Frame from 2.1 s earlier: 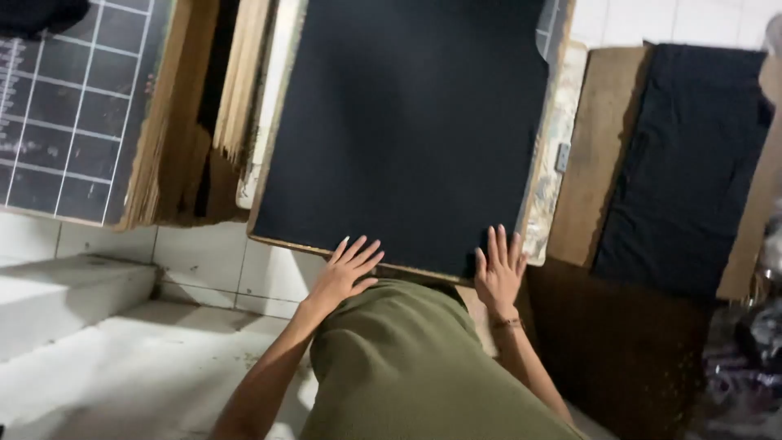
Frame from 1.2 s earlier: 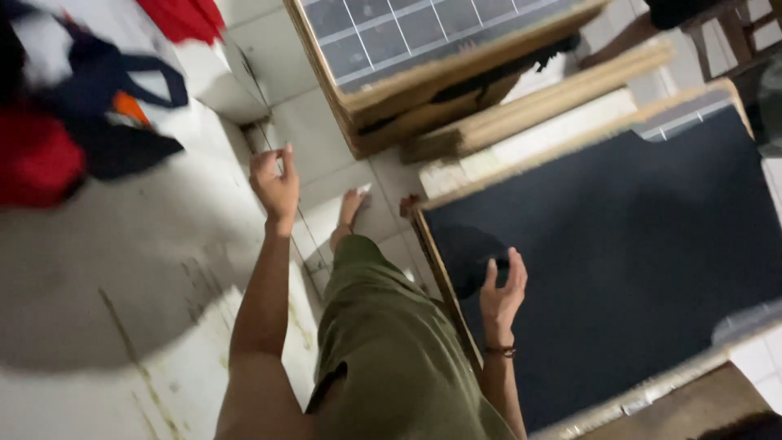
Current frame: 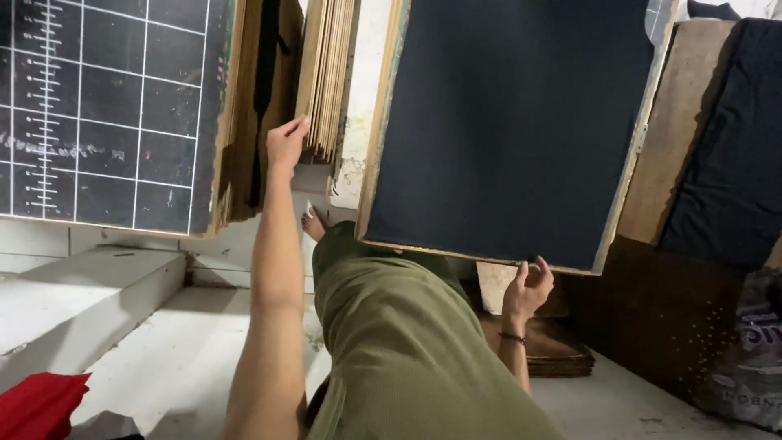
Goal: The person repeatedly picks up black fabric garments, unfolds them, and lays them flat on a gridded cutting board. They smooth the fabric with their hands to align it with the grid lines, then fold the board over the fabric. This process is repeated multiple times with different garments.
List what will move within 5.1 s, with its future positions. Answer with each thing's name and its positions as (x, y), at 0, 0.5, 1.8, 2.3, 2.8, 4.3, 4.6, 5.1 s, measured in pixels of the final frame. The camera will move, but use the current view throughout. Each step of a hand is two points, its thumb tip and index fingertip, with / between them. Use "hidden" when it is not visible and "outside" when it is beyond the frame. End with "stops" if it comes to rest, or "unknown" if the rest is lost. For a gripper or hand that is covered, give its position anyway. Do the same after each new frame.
black gridded board: (308, 55) (283, 36) hidden (155, 155) (360, 128) (534, 65) stops
left hand: (312, 120)/(306, 117) (277, 106)/(273, 105) unknown
right hand: (525, 263)/(542, 259) (497, 230)/(508, 218) (330, 146)/(351, 94) (408, 139)/(395, 153) (591, 200)/(567, 221) (639, 185)/(638, 193) (630, 186)/(637, 191) (631, 188)/(626, 197)

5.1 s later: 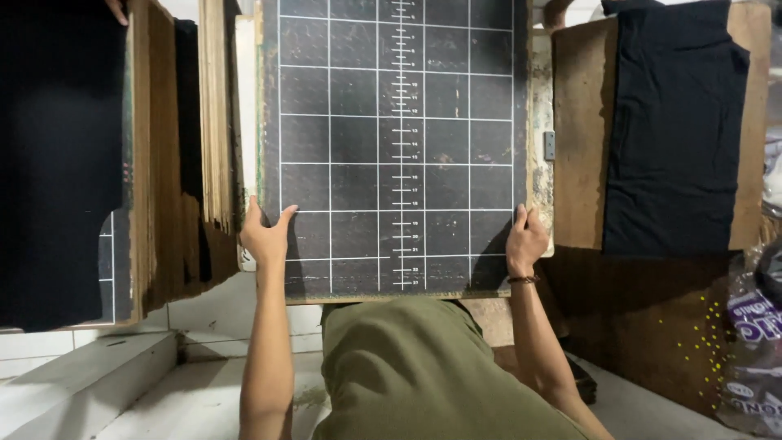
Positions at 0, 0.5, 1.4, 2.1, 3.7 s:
black T-shirt: (674, 128) (674, 128) (694, 144) (697, 132) (550, 174)
left hand: (297, 209)/(254, 196) (404, 154)/(384, 125) (410, 153)/(394, 126) (567, 161)/(556, 151) (478, 170)/(464, 162)
right hand: (521, 206)/(523, 215) (419, 159)/(431, 133) (620, 181)/(622, 190) outside/(781, 122) (613, 155)/(604, 165)

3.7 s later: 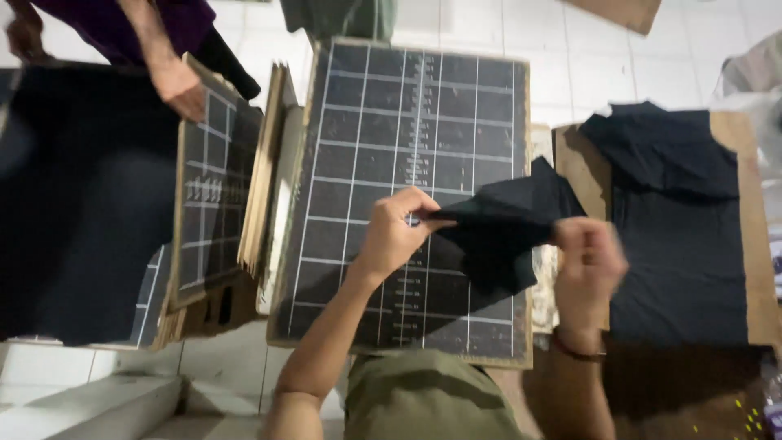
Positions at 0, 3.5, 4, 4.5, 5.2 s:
black T-shirt: (507, 226) (380, 314) (408, 168) (438, 12) (410, 54)
left hand: (457, 223)/(445, 216) (53, 285)/(49, 295) unknown

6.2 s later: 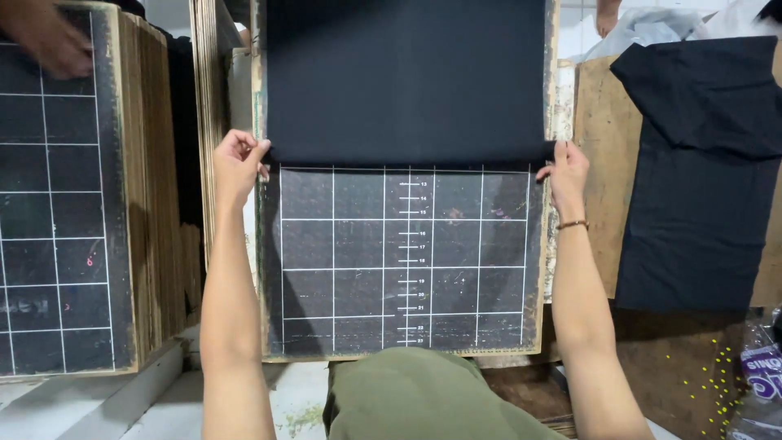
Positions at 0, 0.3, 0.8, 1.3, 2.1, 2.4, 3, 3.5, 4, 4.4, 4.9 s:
black T-shirt: (406, 76) (406, 92) (408, 113) (406, 123) (408, 149) (406, 145) (408, 154) (405, 163) (404, 170) (405, 173) (407, 178)
left hand: (266, 142)/(253, 144) (269, 168)/(256, 173) (263, 193)/(252, 196) (265, 214)/(253, 218) (264, 249)/(252, 254) (264, 259)/(252, 264) (264, 279)/(253, 284) (264, 301)/(252, 306) (264, 315)/(253, 320) (263, 319)/(253, 326) (263, 327)/(252, 332)
right hand: (563, 143)/(551, 150) (554, 169)/(545, 182) (552, 195)/(544, 211) (552, 216)/(543, 231) (549, 248)/(539, 257) (547, 253)/(538, 264) (548, 269)/(540, 282) (545, 283)/(536, 293) (542, 295)/(533, 307) (542, 306)/(532, 316) (542, 313)/(531, 323)

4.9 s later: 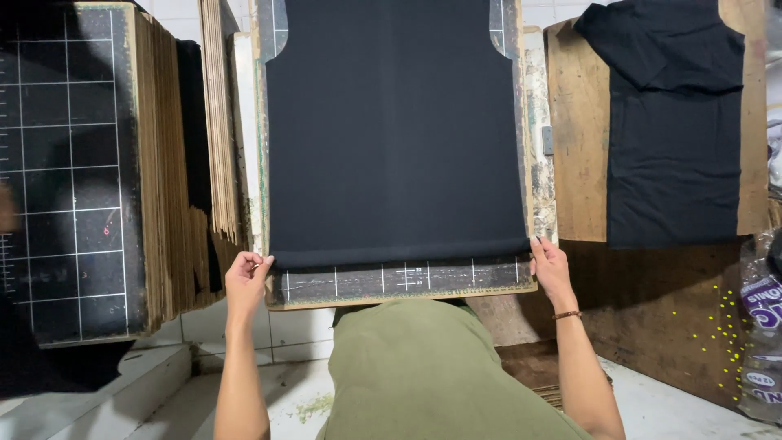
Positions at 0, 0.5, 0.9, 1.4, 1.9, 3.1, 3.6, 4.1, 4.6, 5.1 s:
black T-shirt: (395, 112) (394, 114) (393, 116) (393, 135) (392, 141) (374, 119) (369, 118) (364, 115) (367, 113) (375, 111)
left hand: (270, 260)/(259, 265) (269, 261)/(259, 266) (270, 259)/(260, 265) (291, 283)/(272, 266) (343, 284)/(336, 277) (508, 144)/(515, 119) (505, 100)/(511, 75) (519, 103)/(523, 77) (520, 161)/(523, 134) (523, 211)/(525, 183)
right hand: (535, 241)/(526, 253) (533, 242)/(526, 258) (534, 243)/(527, 257) (515, 266)/(519, 257) (471, 272)/(470, 262) (519, 145)/(523, 152) (543, 100)/(538, 108) (541, 113)/(534, 120) (540, 160)/(533, 168) (544, 215)/(538, 226)

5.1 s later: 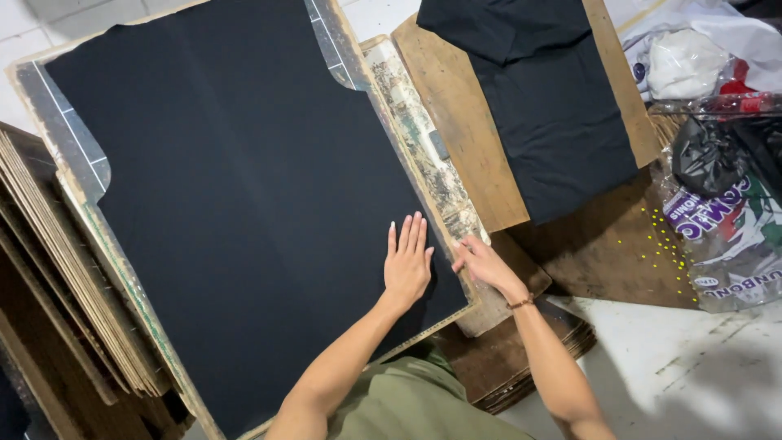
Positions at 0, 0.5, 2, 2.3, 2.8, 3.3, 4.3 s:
black T-shirt: (250, 196) (258, 198) (264, 226) stops
left hand: (434, 248)/(424, 220) (468, 333)/(467, 311) (190, 404)/(150, 404) (246, 322)/(208, 311) (325, 372)/(301, 347) (358, 329)/(334, 304) (114, 398)/(115, 402)
right hand: (455, 245)/(455, 253) (482, 295)/(481, 302) outside (278, 356)/(256, 322) (333, 351)/(315, 330) (375, 321)/(368, 290) (322, 321)/(318, 315)

